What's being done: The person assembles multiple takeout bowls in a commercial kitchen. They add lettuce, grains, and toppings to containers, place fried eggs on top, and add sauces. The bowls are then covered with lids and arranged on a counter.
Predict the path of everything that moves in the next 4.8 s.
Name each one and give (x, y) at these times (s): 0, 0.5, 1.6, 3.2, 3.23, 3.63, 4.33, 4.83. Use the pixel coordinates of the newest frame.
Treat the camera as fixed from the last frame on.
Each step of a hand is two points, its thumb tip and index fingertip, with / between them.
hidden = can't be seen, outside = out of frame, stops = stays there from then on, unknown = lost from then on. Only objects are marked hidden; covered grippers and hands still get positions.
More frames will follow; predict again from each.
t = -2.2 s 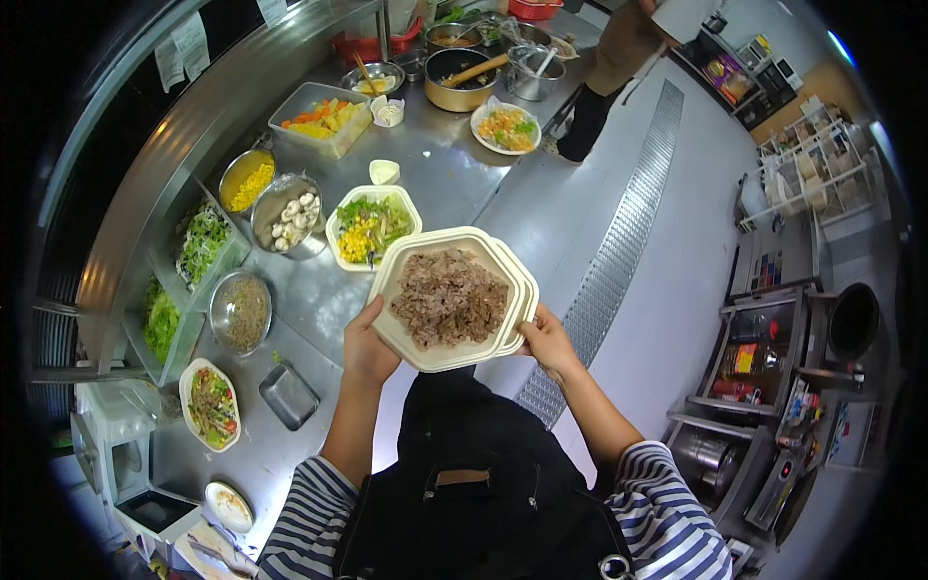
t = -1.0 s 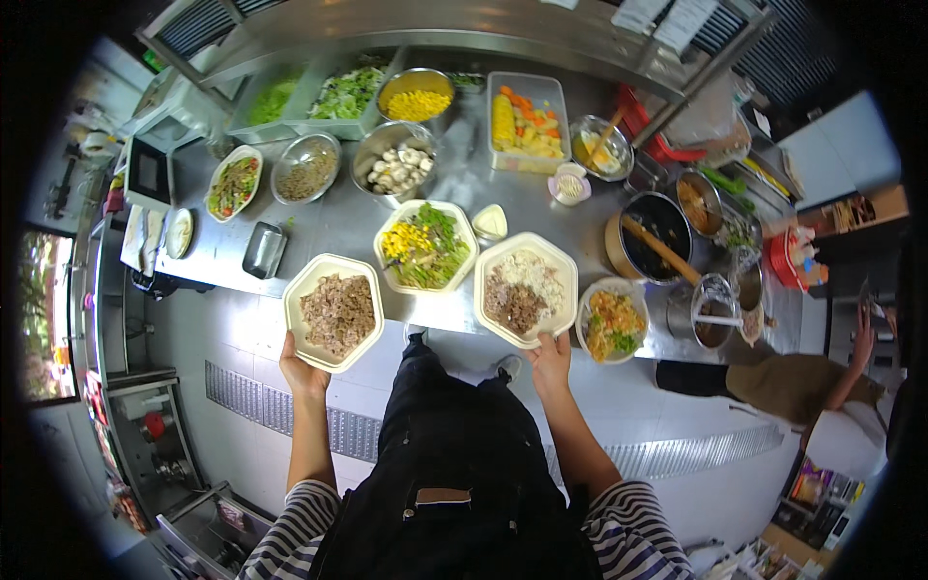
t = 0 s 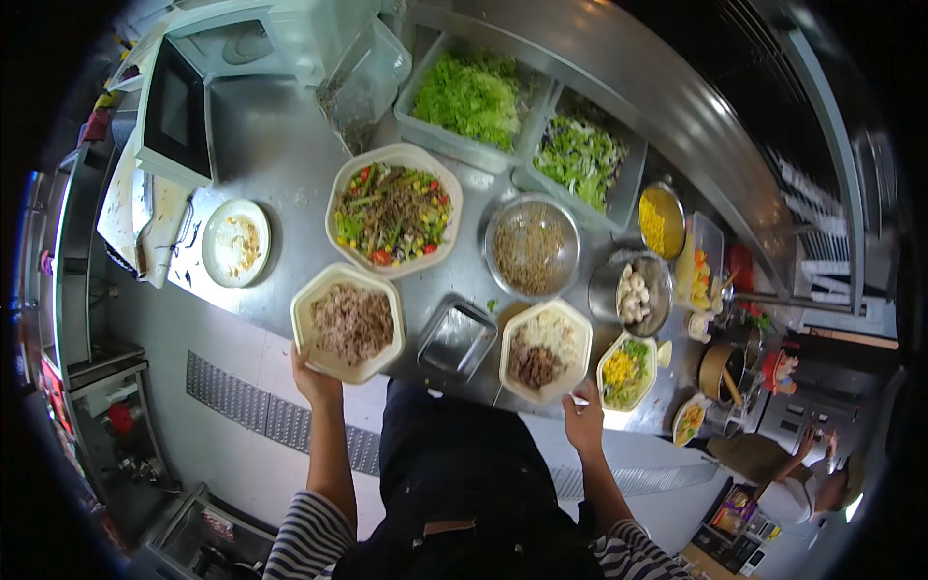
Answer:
hexagonal takeout bowl with brown rice and beef: (348, 323) (354, 334) (370, 322) (365, 329) stops
handful of green lettuce: hidden (485, 107) (472, 187) (358, 308) stops
handful of green lettuce: hidden hidden hidden hidden hidden (488, 112) (505, 116) (565, 130)
left hand: (305, 350)/(304, 328) (306, 360)/(297, 347) (330, 347)/(336, 337) (305, 357)/(298, 341) (303, 360)/(297, 346) (285, 352)/(277, 340) (286, 358)/(280, 345) (334, 348)/(331, 332)
right hand: (565, 397)/(587, 379) (483, 121)/(477, 94) (478, 191)/(478, 170) (474, 135)/(490, 101) (467, 140)/(479, 104) (481, 115)/(475, 96) (503, 101)/(500, 89) (572, 136)/(576, 107)

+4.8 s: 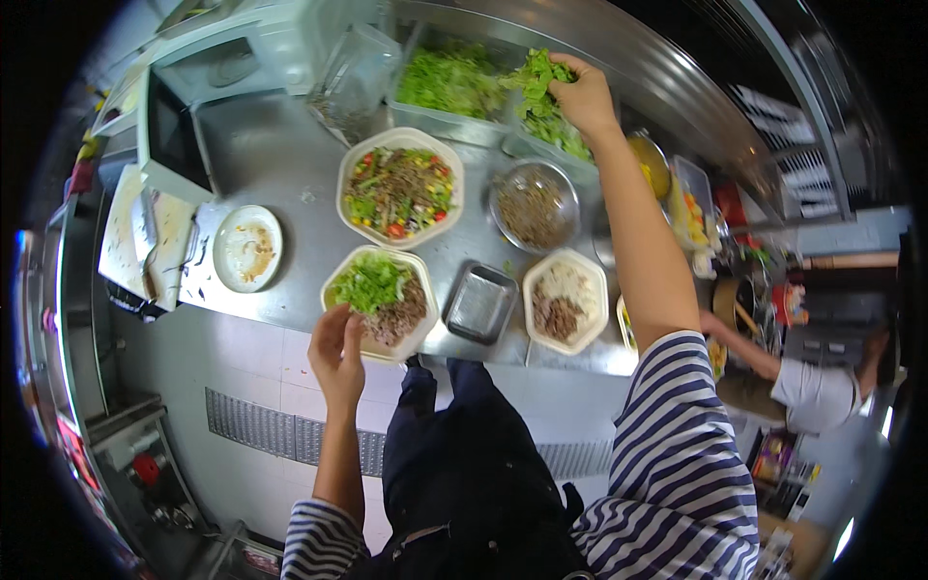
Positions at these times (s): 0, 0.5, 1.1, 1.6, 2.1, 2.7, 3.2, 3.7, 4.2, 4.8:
handful of green lettuce: (539, 83) (562, 285) (552, 305) (559, 313) (554, 297) (548, 284) stops
small handful of green lettuce: hidden hidden hidden hidden hidden hidden (483, 92) (552, 96) (556, 286) (452, 286)
left hand: (355, 321)/(349, 307) (527, 293)/(531, 272) (534, 291)/(551, 274) (544, 318)/(562, 298) (530, 305)/(546, 291) (555, 390)/(555, 375) (541, 385)/(539, 374) (522, 318)/(520, 308) (548, 310)/(544, 285) (403, 295)/(401, 277)
right hand: (547, 85)/(546, 61) (562, 287)/(568, 266) (545, 332)/(555, 306) (548, 342)/(564, 320) (554, 331)/(559, 309) (476, 118)/(479, 94) (477, 88)/(475, 74) (557, 96)/(559, 88) (568, 276)/(568, 265) (462, 280)/(454, 267)

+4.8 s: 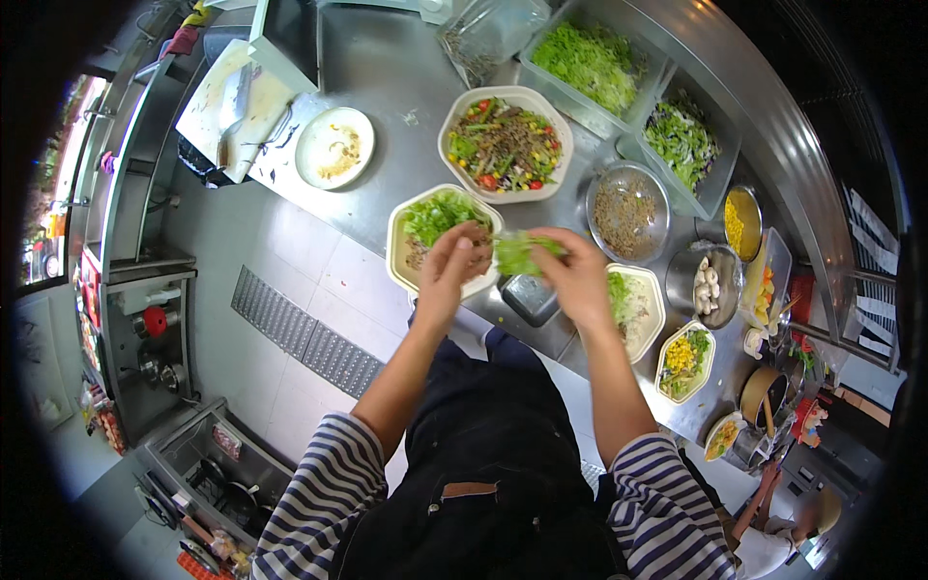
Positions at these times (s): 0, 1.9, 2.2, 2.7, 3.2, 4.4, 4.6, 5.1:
clear zip bag of seaweed flakes: (490, 35) (490, 35) (490, 35) outside (593, 203) (666, 294) (670, 289) (683, 286)
left hand: (470, 244)/(475, 226) (336, 385)/(344, 381) (305, 377)/(318, 380) (262, 216)/(273, 214) (491, 254)/(510, 184) (686, 362)/(655, 305) (690, 357)/(659, 298) (700, 358)/(671, 305)
right hand: (534, 252)/(531, 236) (327, 304)/(333, 289) (486, 44)/(508, 56) (467, 4)/(462, 6) (700, 300)/(684, 287) (846, 266)/(845, 254) (852, 286)/(849, 276) (860, 299)/(861, 287)

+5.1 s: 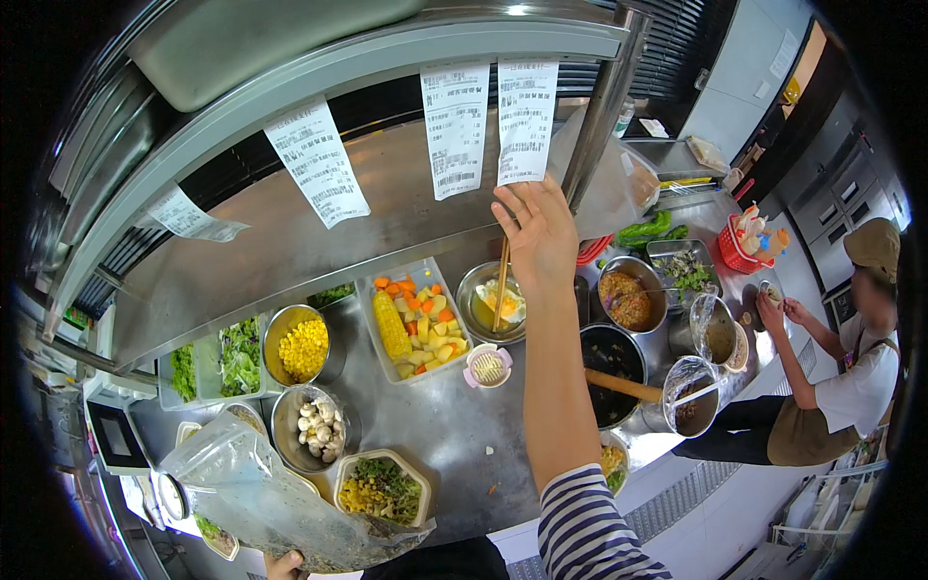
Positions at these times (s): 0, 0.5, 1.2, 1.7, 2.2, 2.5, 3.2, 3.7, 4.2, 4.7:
clear zip bag of seaweed flakes: (273, 500) (274, 500) (318, 508) (389, 552) (252, 539) (226, 529) (212, 528) (203, 529) (200, 528) (207, 532)
left hand: (290, 554)/(279, 518) (292, 552)/(278, 516) (320, 560)/(301, 526) (343, 579)/(334, 553) outside/(274, 561) (244, 557)/(256, 537) (237, 540)/(247, 521) (226, 538)/(232, 517) (219, 528)/(223, 514) (233, 541)/(241, 522)
right hand: (537, 186)/(530, 167) (538, 190)/(531, 173) (482, 320)/(488, 292) (450, 568)/(441, 549) outside/(308, 564) (265, 553)/(269, 530) (241, 543)/(248, 522) (225, 534)/(238, 517) (218, 533)/(228, 514) (232, 540)/(240, 525)

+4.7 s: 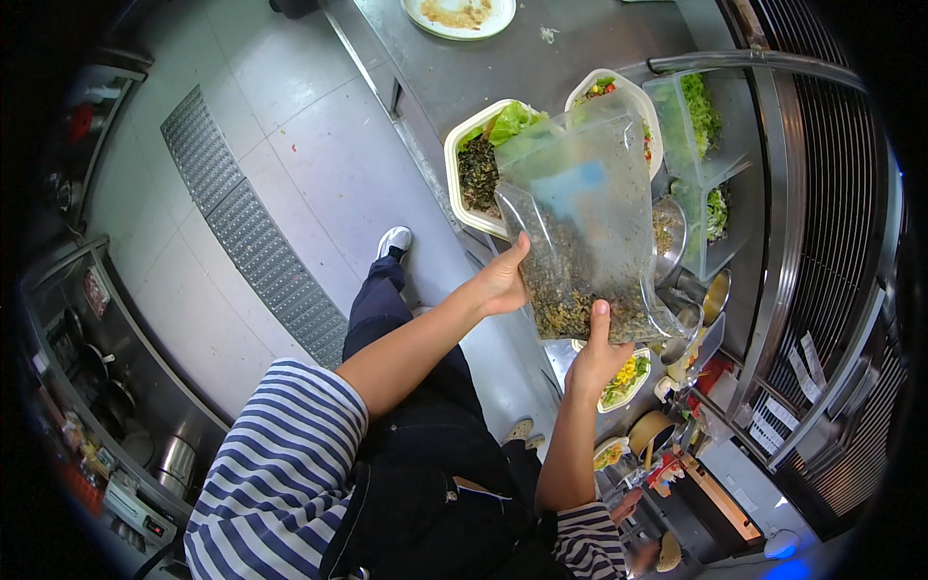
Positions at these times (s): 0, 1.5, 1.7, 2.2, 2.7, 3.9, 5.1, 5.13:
clear zip bag of seaweed flakes: (583, 229) (636, 345) (640, 376) (634, 358) (632, 360) (639, 368) (616, 381) (617, 381)
left hand: (526, 234)/(561, 242) (616, 361)/(616, 318) (561, 354)/(552, 342) (543, 313)/(548, 283) (593, 300)/(613, 292) (616, 352)/(624, 363) (603, 369)/(604, 375) (603, 369)/(605, 375)
right hand: (601, 302)/(613, 298) (612, 391)/(609, 371) (628, 424)/(624, 409) (631, 411)/(634, 400) (627, 414)/(631, 406) (642, 417)/(637, 413) (616, 430)/(613, 425) (616, 429)/(613, 424)

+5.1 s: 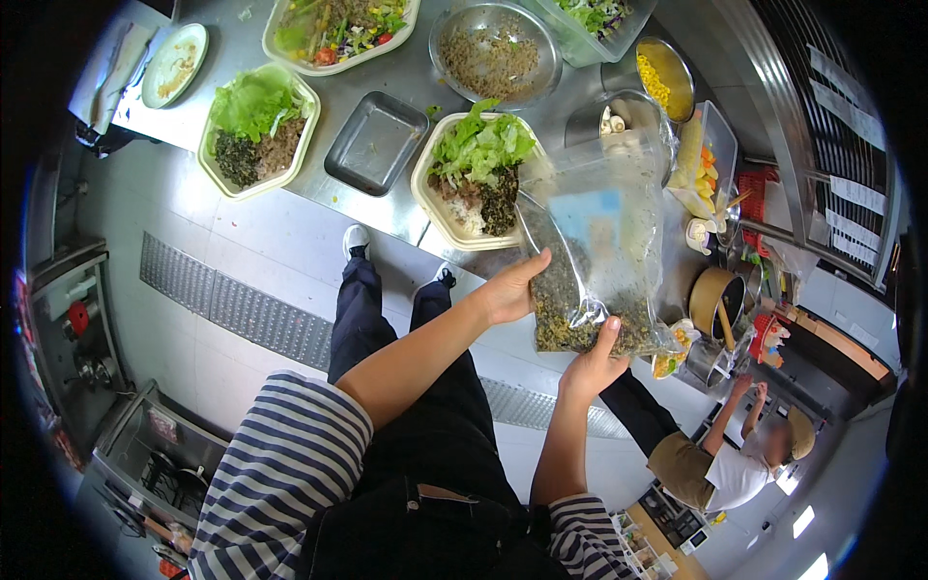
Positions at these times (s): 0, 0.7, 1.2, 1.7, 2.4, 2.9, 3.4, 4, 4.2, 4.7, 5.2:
hexagonal takeout bowl with brown rice and beef: (258, 130) (258, 130) (258, 130) (258, 130) (258, 130) (198, 173) (74, 334) (53, 415) (49, 413) hidden hidden
handful of green lettuce: (254, 104) (254, 104) (254, 104) (254, 104) (254, 104) (184, 151) (67, 342) (52, 427) (49, 426) hidden hidden
clear zip bag of seaweed flakes: (594, 254) (592, 249) (604, 209) hidden outside outside hidden hidden hidden hidden hidden
left hand: (548, 247)/(571, 254) (562, 250)/(562, 247) (588, 274)/(562, 208) unknown
right hand: (617, 322)/(623, 315) (610, 315)/(602, 303) (584, 265)/(546, 225) outside (301, 228)/(315, 221) (259, 205)/(269, 176) (89, 273)/(94, 259) unknown

